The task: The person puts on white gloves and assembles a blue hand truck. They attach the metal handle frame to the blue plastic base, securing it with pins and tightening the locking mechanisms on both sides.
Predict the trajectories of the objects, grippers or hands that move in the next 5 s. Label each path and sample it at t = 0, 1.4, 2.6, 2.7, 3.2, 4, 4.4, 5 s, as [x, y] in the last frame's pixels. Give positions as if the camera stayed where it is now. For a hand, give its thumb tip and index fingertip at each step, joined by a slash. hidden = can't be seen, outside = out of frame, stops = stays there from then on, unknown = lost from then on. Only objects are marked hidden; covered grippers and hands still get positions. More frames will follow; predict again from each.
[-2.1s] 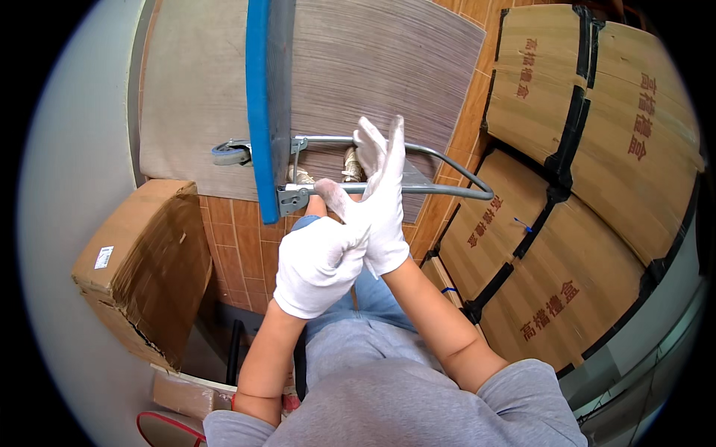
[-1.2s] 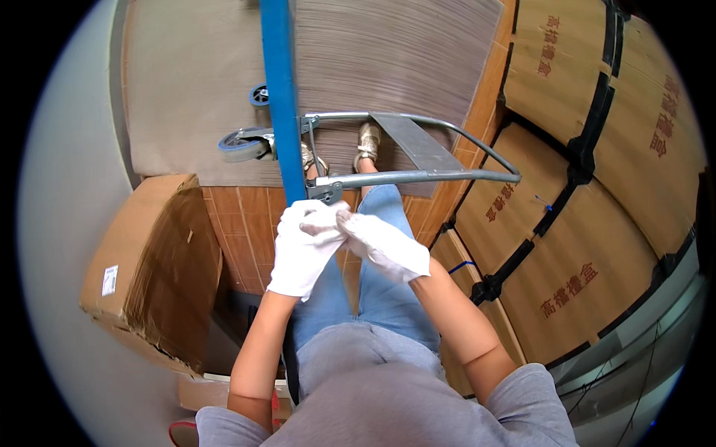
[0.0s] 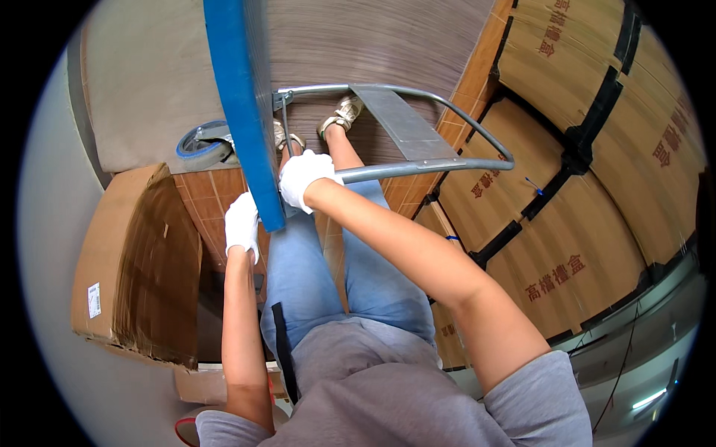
right hand: [290, 186]/[296, 176] [285, 184]/[292, 178] [286, 182]/[287, 176] [285, 184]/[289, 179] [295, 185]/[296, 174] [291, 184]/[296, 177] [298, 184]/[301, 175] [296, 170]/[296, 169]

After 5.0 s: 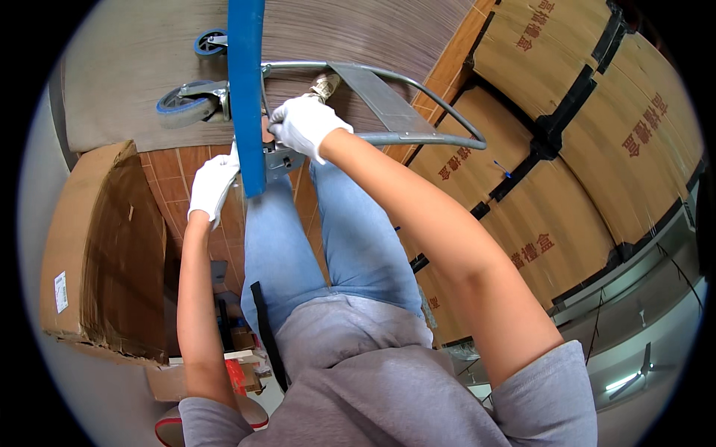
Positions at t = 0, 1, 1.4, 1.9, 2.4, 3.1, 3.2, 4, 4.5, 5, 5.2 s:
small metal nut: [270, 125] hidden hidden hidden hidden hidden hidden hidden [275, 172] [250, 167] [253, 167]
left hand: [240, 157]/[238, 170] [233, 158]/[233, 163] [234, 155]/[237, 159] [235, 151]/[235, 166] [236, 152]/[238, 163] [237, 150]/[238, 163] [237, 153]/[236, 165] [225, 166]/[224, 163] [227, 175]/[224, 175] [203, 164]/[195, 159] [197, 173]/[191, 178]
right hand: [277, 135]/[276, 135] [259, 151]/[261, 145] [261, 144]/[270, 139] [266, 147]/[266, 142] [262, 148]/[269, 140] [270, 146]/[267, 143] [268, 147]/[266, 144] [275, 127]/[271, 127] [281, 176]/[274, 175] [251, 171]/[248, 166] [253, 172]/[250, 167]

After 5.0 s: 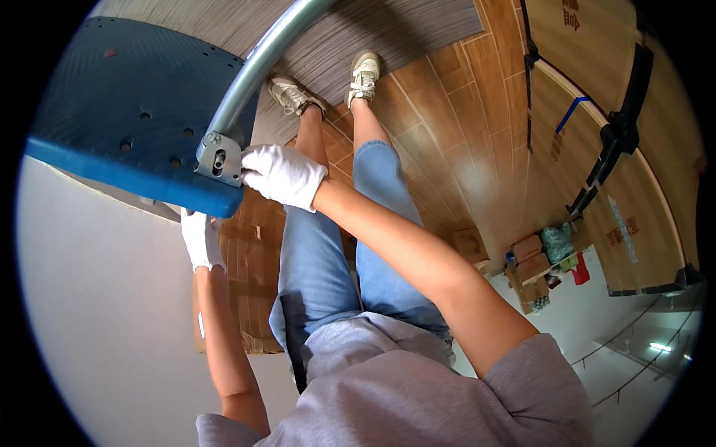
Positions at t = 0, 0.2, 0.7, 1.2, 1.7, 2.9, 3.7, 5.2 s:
left hand: [214, 194]/[212, 193] [223, 201]/[224, 206] [226, 201]/[227, 199] [230, 206]/[231, 206] [222, 190]/[235, 192] [207, 163]/[244, 174] [210, 192]/[227, 183] [205, 162]/[231, 165]
right hand: [244, 176]/[245, 170] [244, 176]/[246, 170] [244, 175]/[250, 167] [252, 182]/[249, 176] [285, 189]/[285, 180] [223, 147]/[238, 140] [267, 86]/[267, 90] [253, 95]/[251, 94]

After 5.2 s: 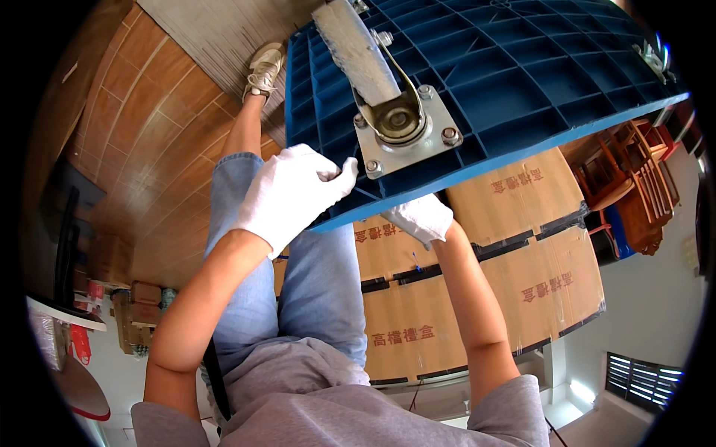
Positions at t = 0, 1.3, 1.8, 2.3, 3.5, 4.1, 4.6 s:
left hand: [354, 173]/[330, 184] [343, 163]/[309, 165] [335, 156]/[301, 178] [351, 162]/[312, 174] [237, 195]/[233, 167] [186, 191]/[218, 166] [248, 288]/[256, 290]
right hand: [380, 200]/[374, 187] [350, 184]/[344, 174] [350, 180]/[348, 170] [353, 192]/[349, 177] [213, 264]/[221, 262] [199, 272]/[199, 249] [192, 202]/[213, 134]

